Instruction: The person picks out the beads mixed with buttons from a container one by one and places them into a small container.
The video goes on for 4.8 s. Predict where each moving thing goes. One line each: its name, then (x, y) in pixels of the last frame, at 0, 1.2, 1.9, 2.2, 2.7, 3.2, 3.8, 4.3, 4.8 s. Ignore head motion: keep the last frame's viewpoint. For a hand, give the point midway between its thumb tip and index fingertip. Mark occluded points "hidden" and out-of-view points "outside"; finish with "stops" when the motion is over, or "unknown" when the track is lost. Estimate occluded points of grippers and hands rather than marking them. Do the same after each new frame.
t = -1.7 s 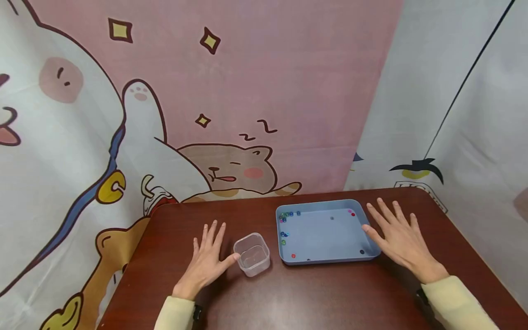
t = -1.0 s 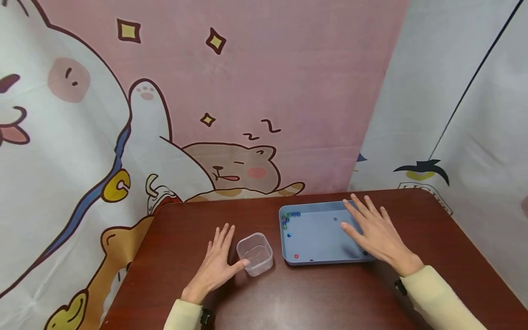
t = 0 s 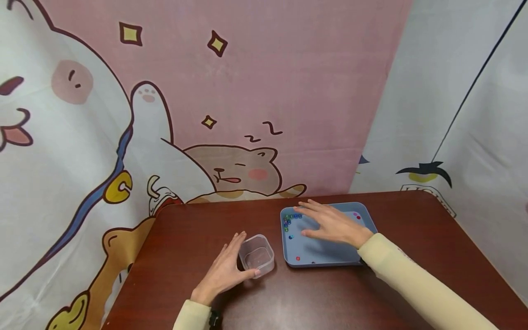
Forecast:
green glass bead: (286, 229) (286, 229) (288, 227) (287, 227) (287, 221) (286, 216) (282, 225) (270, 240) (264, 251)
right hand: (304, 223) (293, 231) (292, 233) (293, 234) (293, 225) (292, 220) (288, 230) (276, 244) (268, 254)

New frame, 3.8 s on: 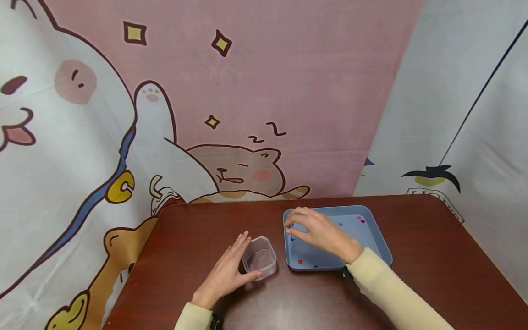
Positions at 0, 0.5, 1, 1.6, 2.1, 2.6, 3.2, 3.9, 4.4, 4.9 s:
green glass bead: (286, 228) (274, 244) (267, 254) (265, 256) (266, 255) (258, 253) stops
right hand: (291, 232) (279, 246) (271, 256) (271, 258) (270, 256) (280, 241) (301, 224) (306, 222) stops

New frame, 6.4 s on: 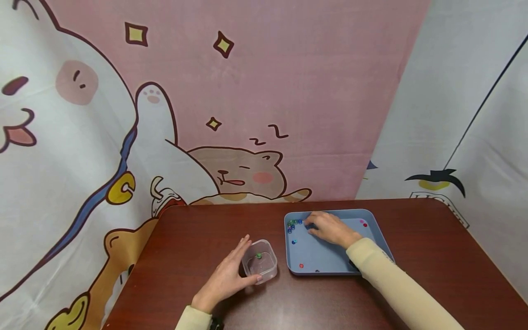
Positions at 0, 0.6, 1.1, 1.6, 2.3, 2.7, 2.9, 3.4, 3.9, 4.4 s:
blue glass bead: (308, 227) (309, 224) (311, 216) (308, 220) (294, 233) (280, 244) (275, 249) (267, 258) (268, 258) (262, 255)
right hand: (313, 230) (314, 226) (316, 219) (313, 222) (298, 235) (284, 246) (279, 251) (272, 262) (273, 260) (290, 243)

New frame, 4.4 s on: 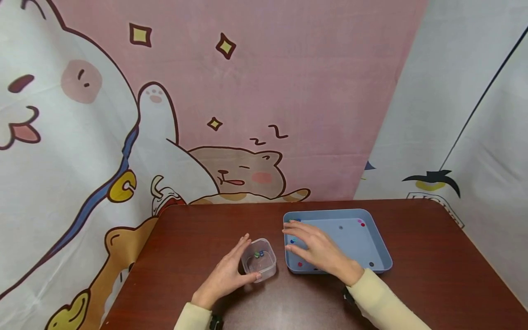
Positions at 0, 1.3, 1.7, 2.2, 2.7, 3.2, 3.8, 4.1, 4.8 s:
right hand: (289, 241) (302, 225) (300, 226) (302, 227) (304, 229) (305, 230) (306, 230) (306, 227) (305, 221)

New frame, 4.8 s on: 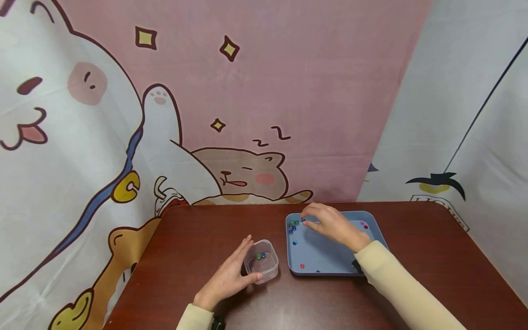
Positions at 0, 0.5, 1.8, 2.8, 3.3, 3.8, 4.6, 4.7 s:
blue glass bead: (303, 220) (297, 226) (269, 257) stops
right hand: (307, 223) (302, 230) (274, 260) (278, 254) (294, 240) (303, 230) (304, 225) (303, 225)

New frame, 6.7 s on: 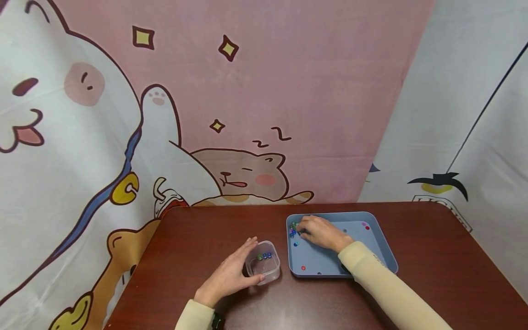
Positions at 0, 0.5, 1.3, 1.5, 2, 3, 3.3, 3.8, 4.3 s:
green glass bead: (299, 232) (300, 230) (300, 225) (297, 226) (290, 239) (271, 260) stops
right hand: (305, 235) (305, 232) (305, 228) (303, 231) (294, 242) (275, 263) stops

